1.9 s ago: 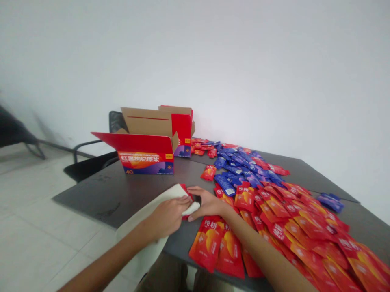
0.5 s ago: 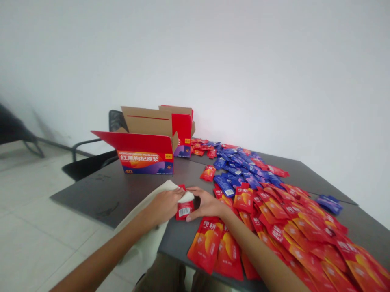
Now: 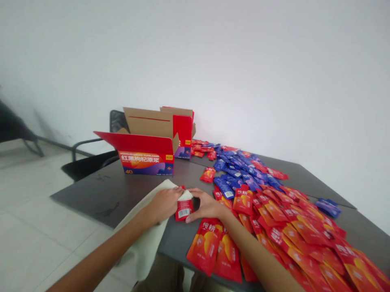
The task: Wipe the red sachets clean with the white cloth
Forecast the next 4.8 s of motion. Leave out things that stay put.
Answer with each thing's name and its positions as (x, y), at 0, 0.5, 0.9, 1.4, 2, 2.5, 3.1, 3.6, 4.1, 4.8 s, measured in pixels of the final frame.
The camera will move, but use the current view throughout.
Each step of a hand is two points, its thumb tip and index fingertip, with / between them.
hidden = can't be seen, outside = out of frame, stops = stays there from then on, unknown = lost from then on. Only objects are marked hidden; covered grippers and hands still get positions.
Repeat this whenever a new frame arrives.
left hand: (177, 203)/(186, 195) (177, 204)/(187, 197) (176, 203)/(186, 195) (176, 206)/(188, 197) (178, 212)/(192, 204) (178, 210)/(191, 201) (175, 201)/(184, 193) (176, 203)/(185, 195) (178, 207)/(190, 199) (176, 203)/(187, 196)

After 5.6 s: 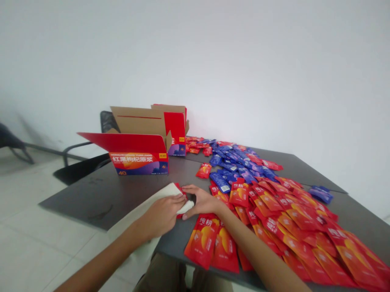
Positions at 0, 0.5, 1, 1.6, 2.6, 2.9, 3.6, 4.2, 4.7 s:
left hand: (175, 211)/(189, 201) (173, 205)/(184, 196) (172, 203)/(183, 194) (171, 201)/(184, 191) (171, 205)/(184, 194) (172, 212)/(188, 201) (169, 199)/(181, 190) (171, 206)/(183, 195) (170, 211)/(186, 199)

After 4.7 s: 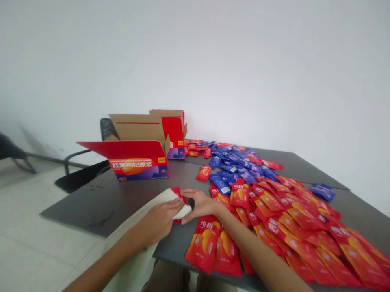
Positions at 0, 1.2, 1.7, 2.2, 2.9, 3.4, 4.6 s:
left hand: (170, 214)/(186, 202) (170, 202)/(179, 193) (169, 202)/(180, 193) (170, 204)/(180, 194) (172, 211)/(186, 201) (171, 208)/(184, 199) (171, 212)/(187, 201)

